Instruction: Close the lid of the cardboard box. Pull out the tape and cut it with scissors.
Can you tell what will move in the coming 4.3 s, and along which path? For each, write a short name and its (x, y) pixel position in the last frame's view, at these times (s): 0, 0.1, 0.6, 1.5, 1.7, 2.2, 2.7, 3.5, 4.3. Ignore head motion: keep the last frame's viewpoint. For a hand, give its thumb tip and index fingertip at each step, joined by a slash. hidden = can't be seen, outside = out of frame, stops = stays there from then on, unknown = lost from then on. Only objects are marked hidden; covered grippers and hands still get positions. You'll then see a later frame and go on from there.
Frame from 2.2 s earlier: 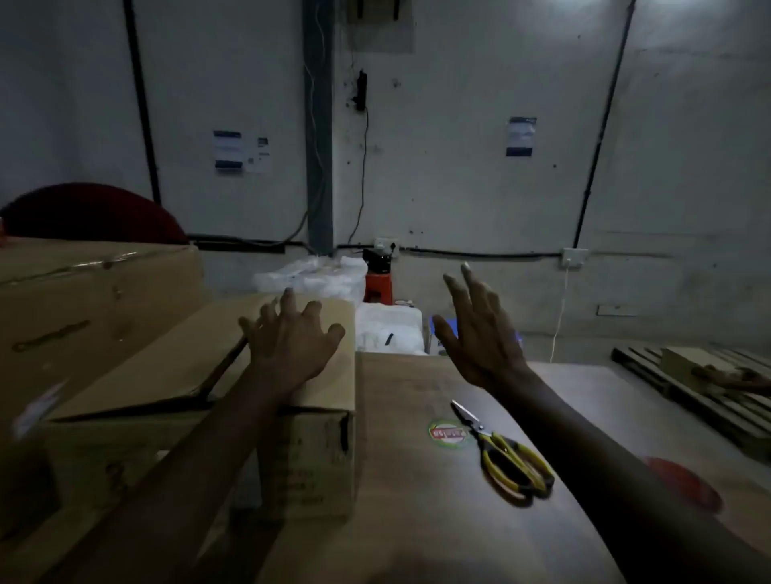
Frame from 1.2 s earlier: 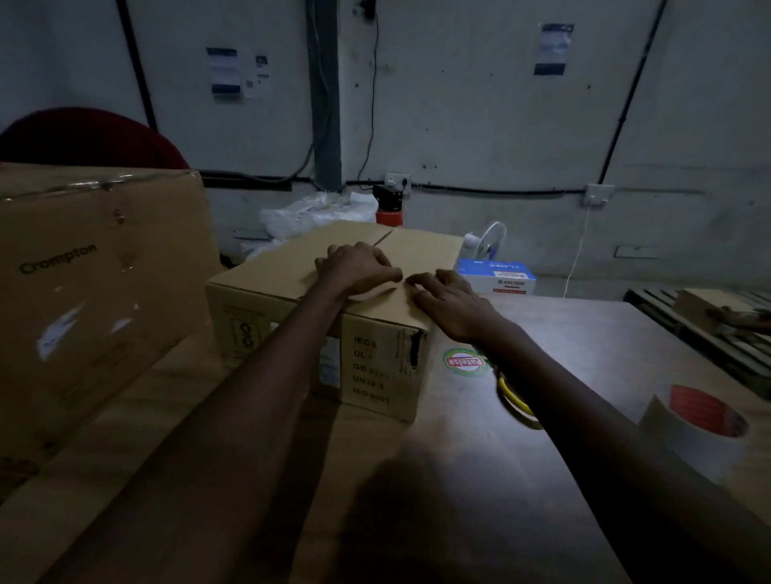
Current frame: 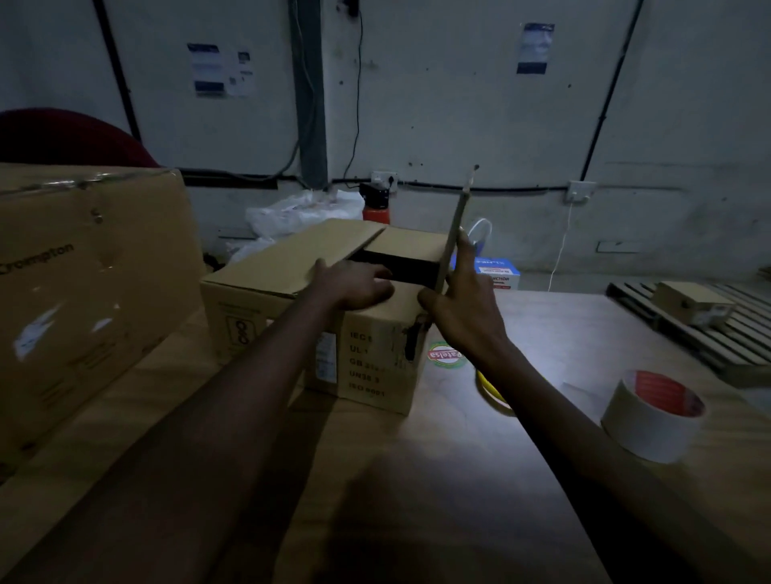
small brown cardboard box: (331, 307) (331, 306) (330, 302) (313, 292) (320, 293) stops
roll of clear tape with red core: (655, 415) (655, 415) (655, 415) (655, 415) (655, 415) (644, 422) (584, 359) (422, 267) (399, 329)
left hand: (390, 288)/(386, 277) (389, 286)/(386, 277) (312, 199)/(334, 210) (417, 261)/(406, 264) (511, 282)/(513, 264) (583, 373)/(586, 347) (523, 282)/(515, 279) (390, 156)/(389, 167) (369, 150)/(373, 141)
right hand: (424, 292)/(458, 226) (428, 294)/(461, 236) (386, 289)/(403, 249) (393, 300)/(392, 292) (508, 317)/(507, 316) (612, 393)/(636, 376) (580, 336)/(589, 330) (432, 259)/(434, 260) (408, 307)/(409, 311)

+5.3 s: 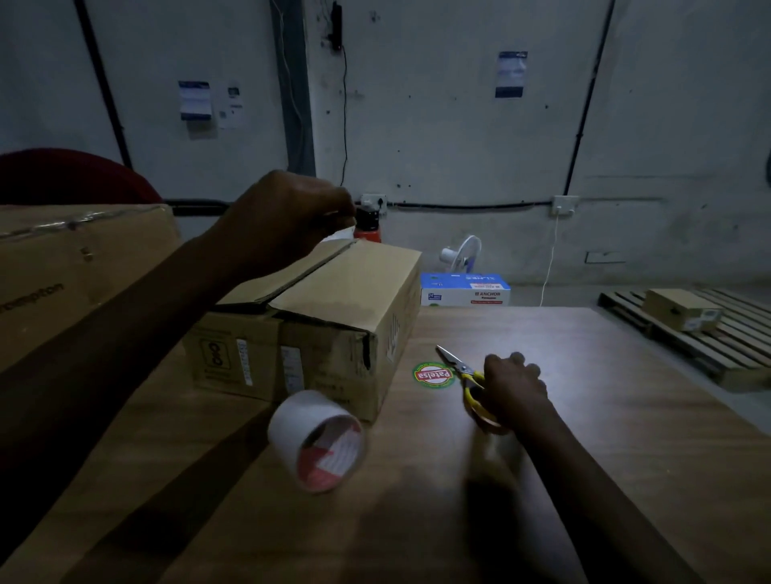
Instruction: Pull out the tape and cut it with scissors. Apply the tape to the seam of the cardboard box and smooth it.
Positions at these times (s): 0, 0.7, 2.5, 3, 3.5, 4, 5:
roll of clear tape with red core: (317, 441) (300, 425) hidden hidden (269, 442) (282, 433) (287, 433)
yellow-handled scissors: (477, 385) (441, 302) (417, 315) (415, 320) (412, 325) (428, 302) (489, 406)
right hand: (472, 387)/(490, 381) (419, 327)/(437, 293) (413, 346)/(412, 291) unknown

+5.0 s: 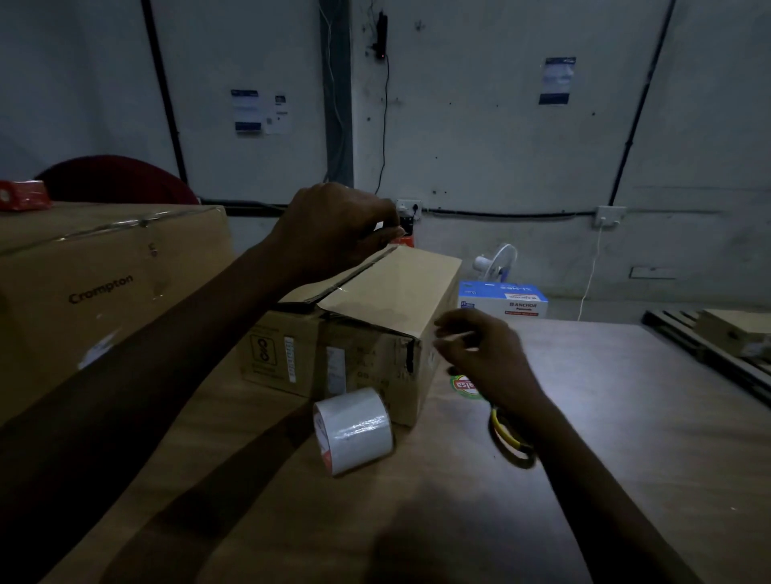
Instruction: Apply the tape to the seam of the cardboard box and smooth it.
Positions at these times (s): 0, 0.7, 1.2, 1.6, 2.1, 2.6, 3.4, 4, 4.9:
roll of clear tape with red core: (353, 431) (351, 433) (378, 435) (432, 422) (623, 416) (648, 440) (666, 417) (645, 422) (645, 422)
strip of clear tape: (365, 291) (363, 285) (367, 256) (399, 231) (513, 246) (521, 314) (504, 330) (401, 347) (406, 355)
left hand: (402, 227)/(395, 218) (401, 223)/(389, 219) (380, 199)/(372, 198) (394, 176)/(386, 185) (487, 219)/(489, 238) (500, 286)/(502, 300) (475, 299)/(478, 309) (372, 327)/(377, 336) (386, 341)/(393, 344)
right hand: (432, 349)/(433, 327) (382, 340)/(375, 344) (404, 353)/(403, 346) (448, 366)/(451, 334) (624, 364)/(615, 324) (623, 385)/(603, 354) (586, 394)/(574, 345) (418, 329)/(430, 324) (419, 342)/(435, 344)

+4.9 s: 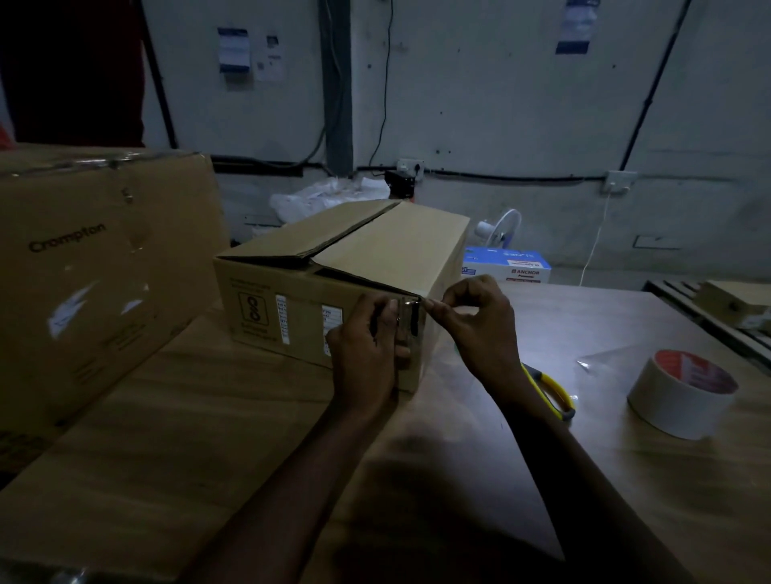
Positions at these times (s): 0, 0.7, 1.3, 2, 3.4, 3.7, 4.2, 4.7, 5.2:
left hand: (390, 300)/(398, 304) (391, 296)/(395, 308) (394, 298)/(392, 307) (398, 295)/(380, 330) (415, 294)/(399, 250) (413, 304)/(408, 269) (411, 351)/(402, 277) (397, 356)/(406, 275) (430, 320)/(440, 308)
right hand: (426, 302)/(444, 305) (422, 303)/(434, 305) (424, 306)/(437, 307) (423, 302)/(435, 303) (426, 304)/(436, 305) (426, 306)/(439, 310) (427, 308)/(439, 308) (429, 315)/(445, 309) (432, 331)/(451, 307)

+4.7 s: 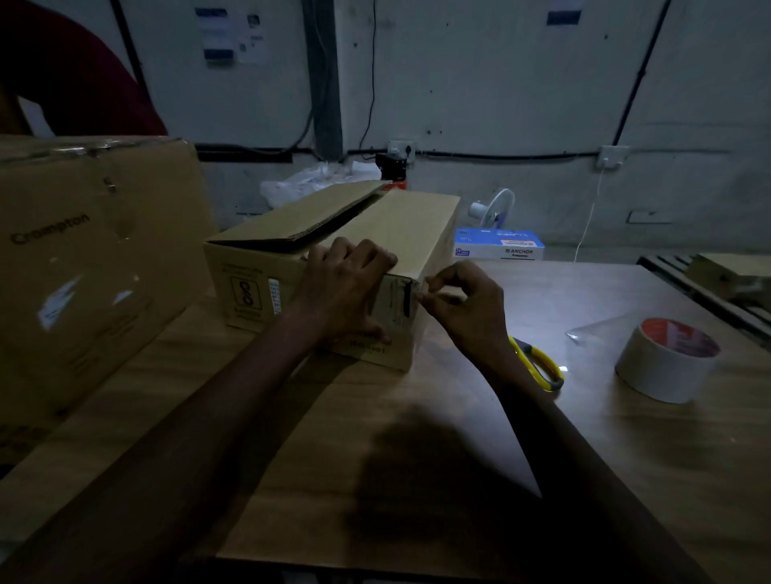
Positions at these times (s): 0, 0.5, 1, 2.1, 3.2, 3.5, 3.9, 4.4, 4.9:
left hand: (388, 334)/(394, 254) (419, 297)/(429, 285) (432, 283)/(436, 273) (420, 286)/(425, 273) (433, 288)/(416, 246) (425, 285)/(418, 241) (425, 276)/(419, 235) (426, 241)/(416, 228) (395, 234)/(396, 228)
right hand: (418, 293)/(433, 286) (421, 308)/(439, 284) (426, 315)/(427, 317) (429, 302)/(418, 304) (417, 301)/(410, 310) (419, 298)/(410, 313) (418, 297)/(410, 321) (416, 306)/(416, 329) (415, 298)/(413, 319)

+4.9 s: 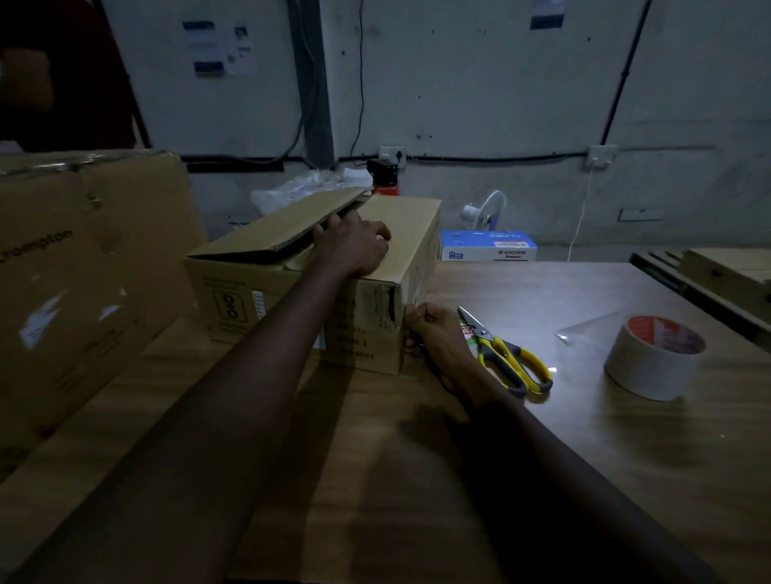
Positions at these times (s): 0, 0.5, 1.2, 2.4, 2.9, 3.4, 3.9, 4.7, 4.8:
small brown cardboard box: (316, 271) (317, 272) (318, 269) (316, 275) (326, 272) (344, 274) (354, 278) (318, 282) (317, 283)
strip of clear tape: (393, 305) (393, 305) (394, 303) (395, 299) (412, 294) (441, 292) (470, 289) (419, 301) (418, 299)
left hand: (383, 240)/(384, 234) (387, 241)/(385, 235) (389, 241)/(384, 233) (287, 253)/(259, 236) (275, 229)/(269, 248) (314, 241)/(275, 235) (337, 251)/(295, 248) (397, 249)/(379, 232) (396, 248)/(379, 232)
right hand: (404, 303)/(403, 324) (409, 271)/(403, 308) (404, 321)/(409, 329) (392, 317)/(413, 286) (414, 307)/(434, 269) (431, 298)/(444, 265) (448, 290)/(456, 273) (399, 293)/(412, 261) (393, 316)/(412, 262)

